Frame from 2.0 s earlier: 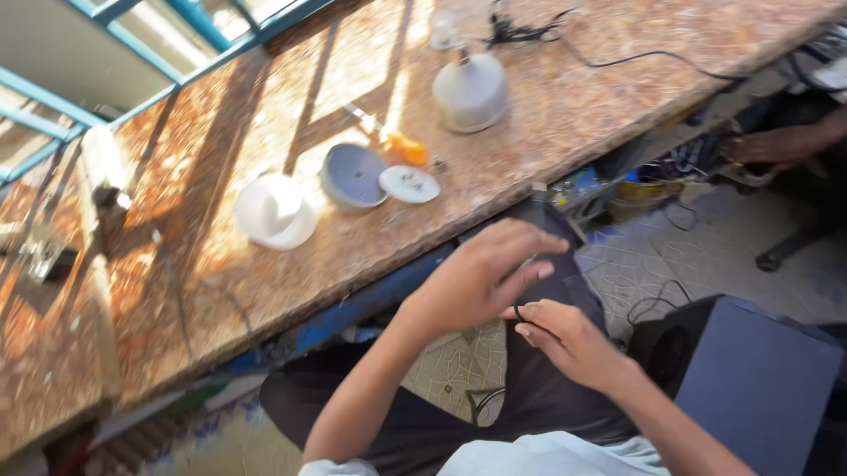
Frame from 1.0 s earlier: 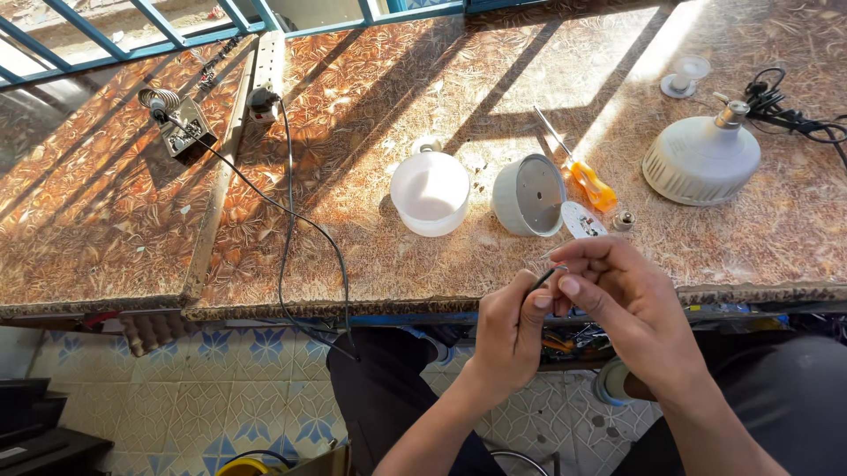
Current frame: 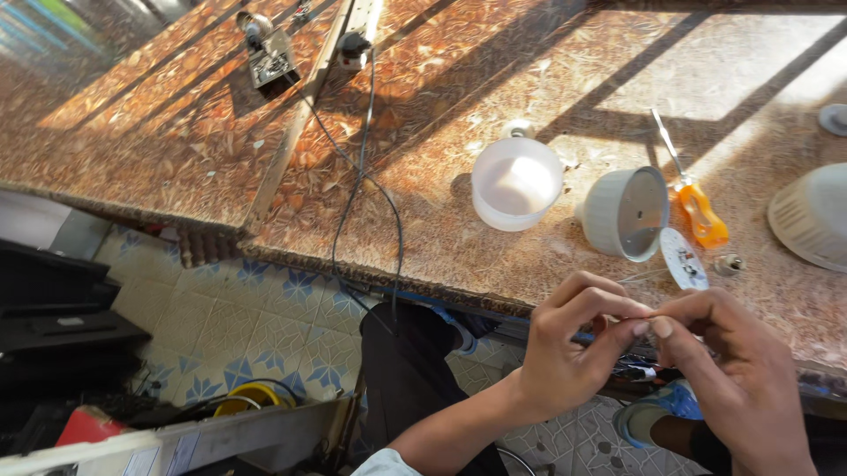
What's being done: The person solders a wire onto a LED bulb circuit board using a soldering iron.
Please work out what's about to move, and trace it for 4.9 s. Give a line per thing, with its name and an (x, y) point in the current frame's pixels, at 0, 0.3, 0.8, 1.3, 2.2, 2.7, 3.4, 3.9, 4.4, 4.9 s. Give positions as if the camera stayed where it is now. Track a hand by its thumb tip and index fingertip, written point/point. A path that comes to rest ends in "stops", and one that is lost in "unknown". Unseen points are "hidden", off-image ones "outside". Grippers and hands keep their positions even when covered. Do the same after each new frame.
short black cable with red and blue wires: (648, 319) (656, 331) (653, 322) (644, 316) (681, 329) (691, 333) (671, 341) (681, 321) (663, 313) (661, 319)
left hand: (644, 318)/(645, 315) (653, 335)/(642, 328) (652, 326)/(643, 324) (626, 303)/(617, 308) (683, 335)/(680, 353) (711, 335)/(682, 358) (661, 343)/(664, 360) (658, 321)/(654, 340) (639, 314)/(646, 329) (640, 316)/(641, 334)
right hand: (659, 322)/(656, 336) (663, 327)/(651, 351) (659, 325)/(653, 362) (669, 321)/(646, 360) (687, 317)/(707, 352) (680, 335)/(705, 365) (679, 350)/(697, 373) (711, 330)/(706, 356) (684, 315)/(676, 336) (693, 316)/(677, 338)

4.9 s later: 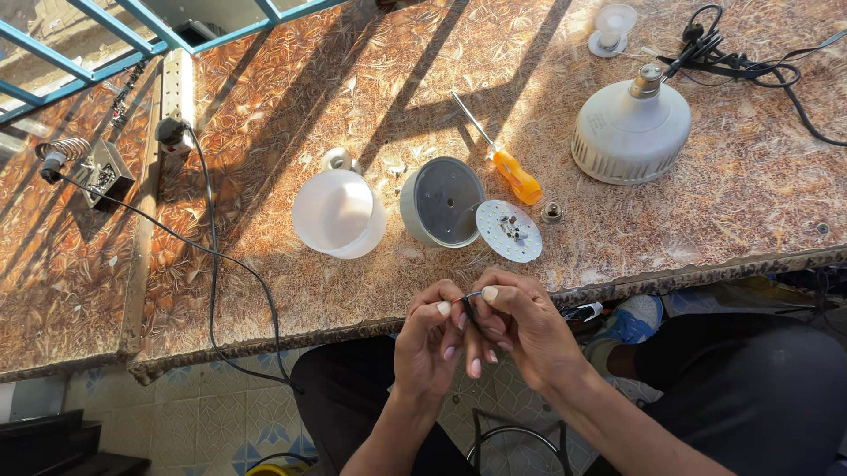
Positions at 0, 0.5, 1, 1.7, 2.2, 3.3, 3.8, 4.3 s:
short black cable with red and blue wires: (467, 305) (474, 307) (501, 317) (503, 314) (493, 310) (479, 305) (475, 302) (470, 310)
left hand: (453, 308)/(460, 324) (467, 309)/(483, 316) (482, 307)/(489, 325) (493, 319)/(492, 330) (476, 304)/(479, 325) (415, 310)/(416, 325) (410, 303)/(410, 318) (415, 303)/(423, 321)
right hand: (484, 294)/(485, 317) (472, 307)/(478, 291) (517, 312)/(508, 321) (511, 314)/(524, 325) (506, 309)/(496, 336) (558, 314)/(551, 334) (553, 314)/(552, 337) (529, 301)/(516, 318)

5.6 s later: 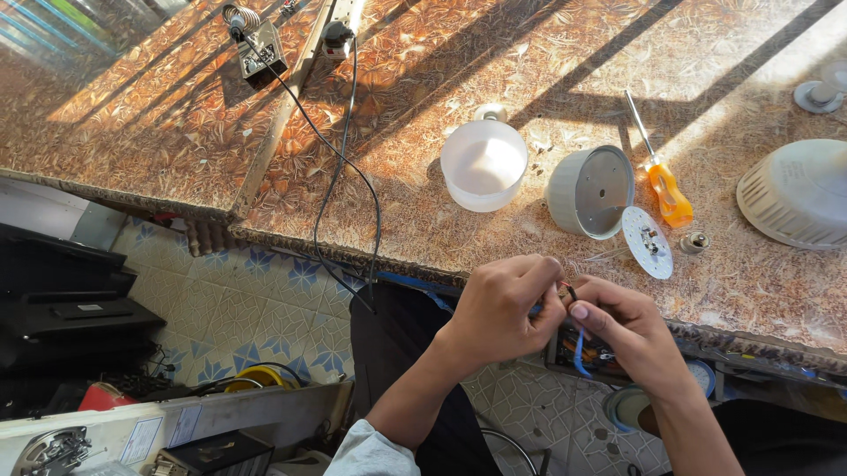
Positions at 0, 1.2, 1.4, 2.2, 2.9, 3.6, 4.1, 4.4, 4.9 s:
short black cable with red and blue wires: (570, 296) (596, 308) (603, 308) (655, 303) (647, 332) (679, 358) (681, 380) (649, 347) (602, 296)
left hand: (550, 291)/(552, 287) (577, 304)/(568, 313) (583, 313)/(576, 318) (596, 283)/(618, 269) (603, 334)/(629, 346) (616, 373)/(607, 385) (600, 390)/(588, 407) (611, 356)/(617, 372) (607, 300)/(605, 289)
right hand: (572, 306)/(582, 331) (612, 299)/(609, 298) (615, 297)/(610, 308) (708, 268)/(689, 271) (677, 274)/(656, 284) (764, 307)/(747, 292) (792, 329)/(780, 315) (659, 324)/(649, 310) (603, 316)/(601, 304)

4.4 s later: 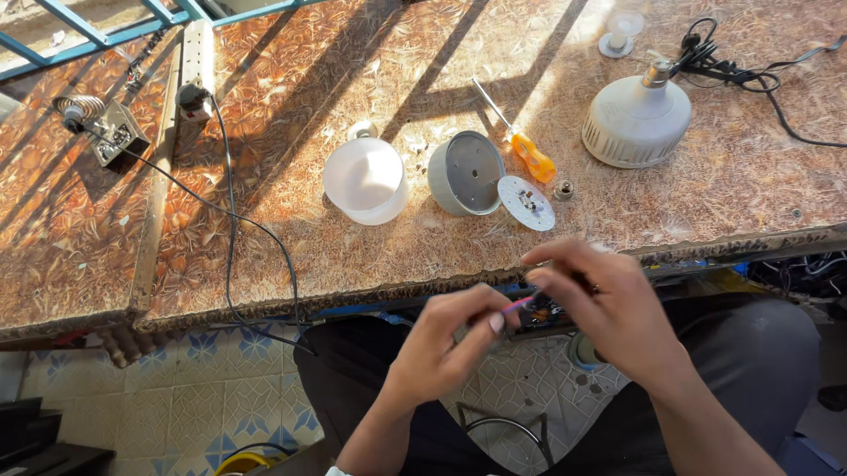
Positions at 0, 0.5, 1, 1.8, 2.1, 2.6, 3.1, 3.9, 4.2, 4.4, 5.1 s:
short black cable with red and blue wires: (532, 299) (487, 268) (480, 267) (506, 289) (506, 286) (495, 273) (489, 277) (490, 279) (482, 277) (490, 284) (481, 282)
left hand: (501, 320)/(513, 330) (488, 271)/(486, 262) (478, 262)/(491, 266) (498, 287)/(503, 301) (498, 283)/(503, 297) (492, 273)/(497, 291) (485, 265)/(496, 281) (486, 273)/(488, 280) (480, 275)/(485, 293) (490, 280)/(488, 291) (481, 282)/(479, 299)
right hand: (535, 276)/(526, 266) (495, 285)/(491, 275) (494, 278)/(486, 294) (525, 288)/(518, 283) (526, 282)/(523, 275) (520, 276)/(525, 273) (504, 283)/(503, 253) (540, 245)/(532, 303) (492, 291)/(489, 283) (507, 290)/(504, 286) (495, 295)/(493, 284)

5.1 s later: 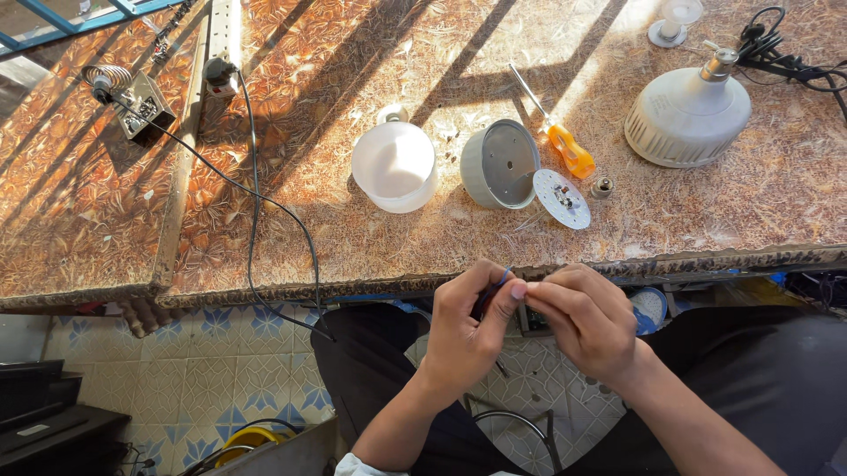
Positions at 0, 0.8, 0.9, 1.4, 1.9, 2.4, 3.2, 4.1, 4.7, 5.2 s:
short black cable with red and blue wires: (516, 280) (516, 277) (518, 281) (525, 284) (525, 286) (530, 298) (483, 303) (483, 204) (467, 221) (466, 243)
left hand: (517, 281)/(512, 298) (525, 282)/(510, 299) (526, 283)/(524, 296) (526, 277)/(522, 291) (511, 269)/(527, 282) (525, 281)/(538, 303) (498, 253)/(504, 271) (486, 173)/(495, 190) (476, 184)/(480, 203) (475, 206)/(482, 226)
right hand: (529, 295)/(528, 284) (526, 297)/(534, 283) (531, 296)/(534, 287) (576, 262)/(559, 301) (541, 288)/(535, 287) (544, 285)/(538, 270) (535, 381)/(551, 402) (536, 283)/(546, 282) (525, 289)/(535, 284) (539, 314)/(549, 307)

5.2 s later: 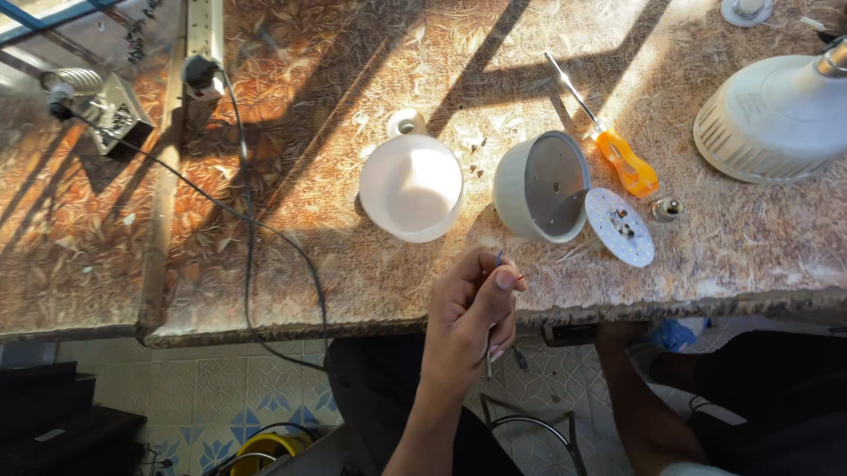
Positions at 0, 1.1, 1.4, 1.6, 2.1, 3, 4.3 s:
short black cable with red and blue wires: (498, 317) (406, 392) (527, 390) (553, 363) (556, 383) (462, 360) (472, 360)
green-handled cutting pliers: hidden (555, 407) (631, 322) (626, 312) (564, 334) (552, 365) (551, 371)
grey open bulb housing: (541, 186) (541, 186) (541, 186) (541, 186) (516, 217) (522, 240) (522, 240)
left hand: (509, 270)/(516, 291) (407, 392)/(415, 412) (546, 388)/(555, 385) (571, 374)/(567, 376) (587, 399)/(576, 396) (490, 358)/(498, 356) (485, 371)/(490, 367)
right hand: (562, 329)/(572, 320) (603, 388)/(608, 302) (710, 281)/(747, 198) (697, 263)/(715, 210) (592, 323)/(539, 275) (507, 391)/(508, 349) (518, 377)/(527, 320)

